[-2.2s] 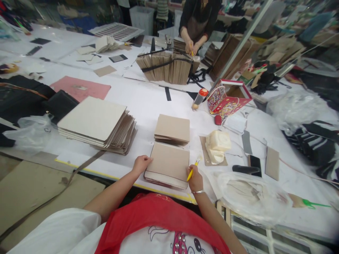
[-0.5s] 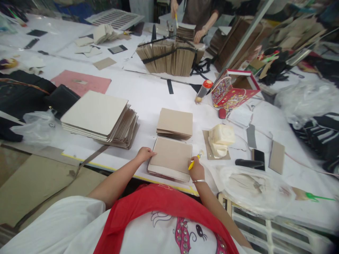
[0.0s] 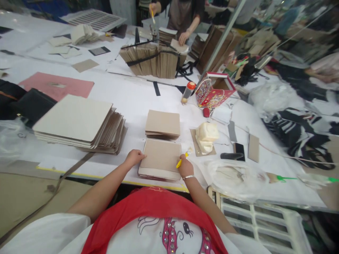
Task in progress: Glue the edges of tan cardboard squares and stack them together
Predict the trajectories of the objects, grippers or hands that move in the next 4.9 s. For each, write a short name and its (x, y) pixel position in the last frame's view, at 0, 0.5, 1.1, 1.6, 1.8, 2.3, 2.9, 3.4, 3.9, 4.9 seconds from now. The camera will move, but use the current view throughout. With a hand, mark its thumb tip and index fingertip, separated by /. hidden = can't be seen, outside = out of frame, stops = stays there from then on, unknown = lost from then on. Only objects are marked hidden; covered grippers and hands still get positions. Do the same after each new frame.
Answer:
yellow-handled glue brush: (182, 161) (199, 163) (195, 164) (185, 151) (191, 148) (161, 140) (189, 149) (184, 153) (184, 147) (187, 146)
white paper strip: hidden hidden (176, 161) (165, 148) (164, 154) (160, 156) (168, 151) (165, 151) (165, 144) (165, 143)
left hand: (146, 156)/(142, 158) (163, 163)/(166, 157) (178, 159)/(176, 155) (151, 146)/(151, 149) (153, 152)/(154, 153) (156, 159)/(159, 158) (157, 159)/(158, 160) (154, 147)/(150, 150) (152, 142)/(148, 145) (149, 141)/(144, 142)
right hand: (179, 161)/(180, 159) (197, 166)/(197, 163) (188, 163)/(189, 161) (179, 151)/(182, 148) (184, 144)/(187, 140) (156, 138)/(156, 140) (184, 147)/(183, 147) (177, 154)/(179, 152) (178, 146)/(181, 144) (180, 146)/(185, 143)

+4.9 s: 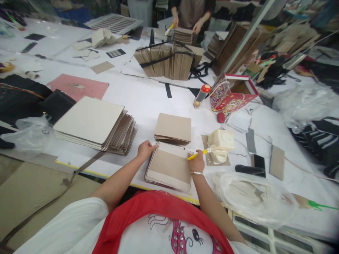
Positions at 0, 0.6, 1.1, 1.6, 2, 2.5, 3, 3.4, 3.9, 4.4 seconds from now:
yellow-handled glue brush: (197, 155) (189, 160) (182, 162) (180, 158) (192, 167) (204, 173) (192, 174) (198, 173) (251, 176) (231, 167)
off-white rounded panel: (90, 119) (90, 119) (90, 119) (90, 119) (90, 119) (88, 121) (137, 165) (175, 168) (171, 170) (171, 170)
left hand: (157, 146)/(152, 147) (167, 162)/(167, 149) (166, 164)/(164, 152) (170, 167)/(169, 151) (137, 155)/(132, 141) (103, 147)/(102, 141) (163, 188)/(168, 182) (179, 198)/(183, 183) (167, 189)/(170, 179) (169, 191)/(170, 179)
right hand: (190, 154)/(196, 151) (186, 162)/(184, 158) (183, 164)/(181, 159) (179, 161)/(176, 155) (188, 169)/(189, 162) (198, 170)/(198, 164) (185, 175)/(188, 165) (194, 177)/(193, 170) (246, 172)/(237, 169) (231, 166)/(228, 163)

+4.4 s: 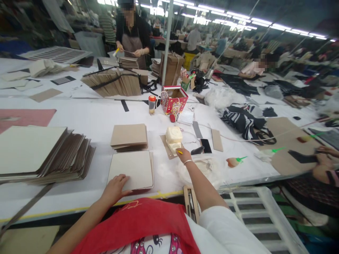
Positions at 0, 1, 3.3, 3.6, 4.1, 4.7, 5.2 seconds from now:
yellow-handled glue brush: (179, 151) (155, 132) (126, 125) (156, 130) (144, 149) (153, 165) (151, 167)
tan cardboard square: (129, 134) (129, 134) (129, 134) (129, 135) (119, 133) (130, 166) (131, 166)
left hand: (129, 190)/(130, 179) (130, 151)/(130, 142) unknown
right hand: (178, 150)/(177, 149) (150, 130)/(151, 133) (121, 124)/(123, 127) (150, 125)/(152, 125) (137, 146)/(142, 146) (148, 165)/(150, 165) (146, 166)/(149, 166)

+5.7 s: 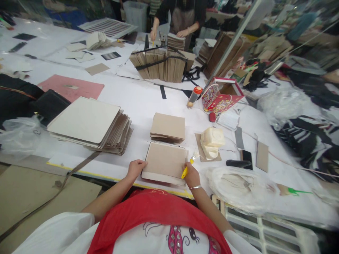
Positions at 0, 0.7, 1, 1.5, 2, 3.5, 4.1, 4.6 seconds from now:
yellow-handled glue brush: (187, 169) (185, 167) (184, 166) (185, 166) (174, 146) (227, 188) (249, 193) (192, 171)
left hand: (146, 163)/(145, 165) (146, 163)/(145, 165) (146, 162)/(144, 165) (145, 163)/(144, 162) (163, 168)/(166, 162) (164, 170)/(167, 163) (174, 175)/(175, 161) (174, 164)/(171, 167)
right hand: (183, 167)/(183, 166) (183, 167)/(184, 165) (182, 166)/(183, 165) (182, 166)/(184, 165) (175, 142)/(170, 144) (227, 189)/(224, 187) (241, 187)/(244, 183) (182, 174)/(186, 166)

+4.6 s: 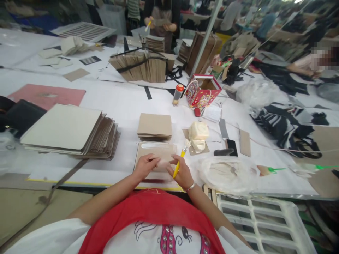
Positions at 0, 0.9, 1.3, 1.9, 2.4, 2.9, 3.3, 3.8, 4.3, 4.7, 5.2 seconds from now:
yellow-handled glue brush: (179, 164) (172, 143) (171, 142) (176, 143) (171, 152) (173, 156) (207, 168) (187, 155) (175, 145) (171, 144) (174, 146)
white paper strip: (164, 163) (155, 145) (155, 145) (155, 146) (158, 147) (158, 147) stops
left hand: (161, 159)/(159, 163) (142, 145)/(140, 150) (142, 145)/(139, 150) (141, 145)/(138, 147) (153, 156)/(155, 150) (155, 157)/(158, 148) (160, 159)/(163, 152) (168, 156)/(169, 152) (167, 155)/(168, 154) (153, 156)/(152, 148) (153, 156)/(152, 148)
right hand: (170, 167)/(173, 159) (167, 144)/(170, 140) (167, 143)/(169, 140) (171, 144)/(174, 140) (170, 153)/(168, 150) (171, 156)/(169, 153) (204, 170)/(202, 166) (182, 156)/(183, 152) (172, 146)/(172, 142) (168, 146)/(167, 141) (170, 146)/(171, 141)

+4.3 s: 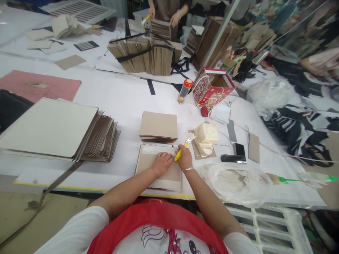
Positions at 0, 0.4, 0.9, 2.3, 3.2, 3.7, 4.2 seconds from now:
yellow-handled glue brush: (182, 150) (177, 150) (180, 151) (173, 159) (140, 169) (188, 175) hidden
off-white rounded panel: (51, 127) (51, 127) (51, 127) (51, 127) (73, 169) (159, 168) (162, 169)
left hand: (173, 162)/(173, 160) (157, 163)/(155, 153) (156, 162)/(155, 153) (147, 164)/(144, 152) (101, 193)/(108, 187) (148, 196)/(153, 181) (158, 177)/(160, 164)
right hand: (178, 151)/(178, 147) (174, 152)/(173, 146) (176, 151)/(177, 146) (172, 161)/(168, 155) (131, 177)/(134, 166) (184, 176)/(184, 169) unknown

